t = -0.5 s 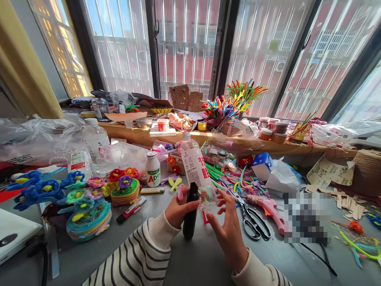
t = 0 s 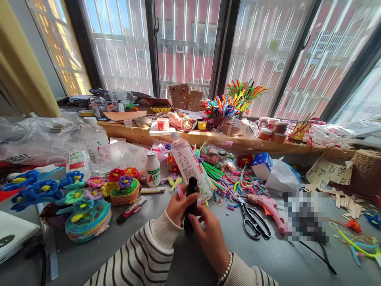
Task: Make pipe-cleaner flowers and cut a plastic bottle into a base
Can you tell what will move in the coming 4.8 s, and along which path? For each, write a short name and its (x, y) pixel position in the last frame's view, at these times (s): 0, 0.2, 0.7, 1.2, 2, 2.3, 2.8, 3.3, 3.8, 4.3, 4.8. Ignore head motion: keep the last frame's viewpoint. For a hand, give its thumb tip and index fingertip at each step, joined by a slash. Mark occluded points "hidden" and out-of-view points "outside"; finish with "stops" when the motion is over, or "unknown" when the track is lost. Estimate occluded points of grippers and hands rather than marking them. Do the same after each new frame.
clear plastic bottle with red-lettered label: (191, 168) (188, 166) (177, 170) (174, 164) (175, 171) (175, 171) (172, 168) (172, 169) (175, 170) (178, 172) (185, 177)
black utility knife: (190, 206) (198, 208) (223, 199) (223, 201) (221, 210) (223, 212) (214, 222) (231, 206) (212, 205) (214, 193) (217, 209)
left hand: (197, 195)/(196, 187) (187, 188)/(193, 187) (183, 182)/(175, 184) (178, 182)/(173, 172) (175, 181)/(175, 173) (175, 180)/(175, 176) (167, 177)/(172, 175) (161, 181)/(168, 181) (161, 180)/(173, 175) (164, 185)/(173, 181) (181, 200)/(180, 174)
right hand: (190, 217)/(189, 211) (197, 217)/(193, 212) (225, 203)/(220, 203) (227, 201)/(223, 209) (222, 202)/(218, 210) (223, 201)/(219, 210) (211, 210)/(207, 221) (229, 197)/(228, 204) (212, 193)/(199, 199) (214, 182)/(209, 189) (220, 202)/(207, 193)

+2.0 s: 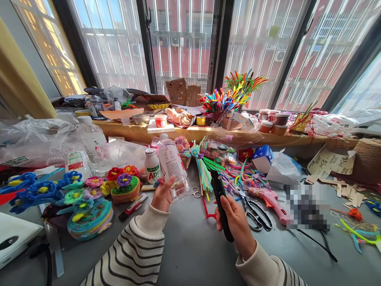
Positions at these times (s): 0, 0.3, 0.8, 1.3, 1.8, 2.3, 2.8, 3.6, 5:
clear plastic bottle with red-lettered label: (174, 168) (174, 168) (171, 165) (171, 166) (173, 167) (176, 169) (184, 174) (185, 187) (191, 197)
black utility knife: (222, 205) (223, 206) (215, 216) (232, 200) (212, 200) (215, 187) (218, 204) (215, 207) (229, 210)
left hand: (175, 178)/(174, 170) (174, 177)/(174, 172) (166, 174)/(172, 172) (160, 178)/(167, 178) (160, 178)/(172, 172) (163, 182)/(172, 178) (181, 197)/(179, 171) (185, 178)/(190, 176) (188, 167)/(198, 174)
right hand: (223, 197)/(219, 205) (223, 196)/(220, 204) (212, 205)/(208, 216) (230, 191)/(229, 199) (213, 188)/(199, 195) (214, 177)/(210, 184) (221, 197)/(208, 189) (215, 212)/(208, 199) (228, 211)/(228, 214)

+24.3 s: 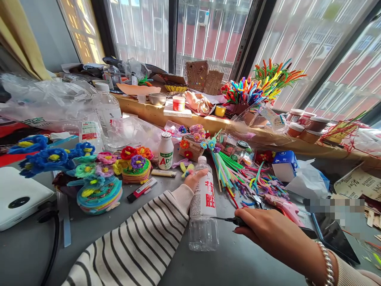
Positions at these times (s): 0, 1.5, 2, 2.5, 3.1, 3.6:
black utility knife: (255, 224) (254, 221) (252, 222) (256, 223) (251, 222) (262, 223)
right hand: (238, 231)/(239, 224) (238, 228)/(243, 224) (236, 228)/(242, 225) (243, 228)/(247, 226) (236, 228)/(242, 225) (248, 227)/(251, 224)

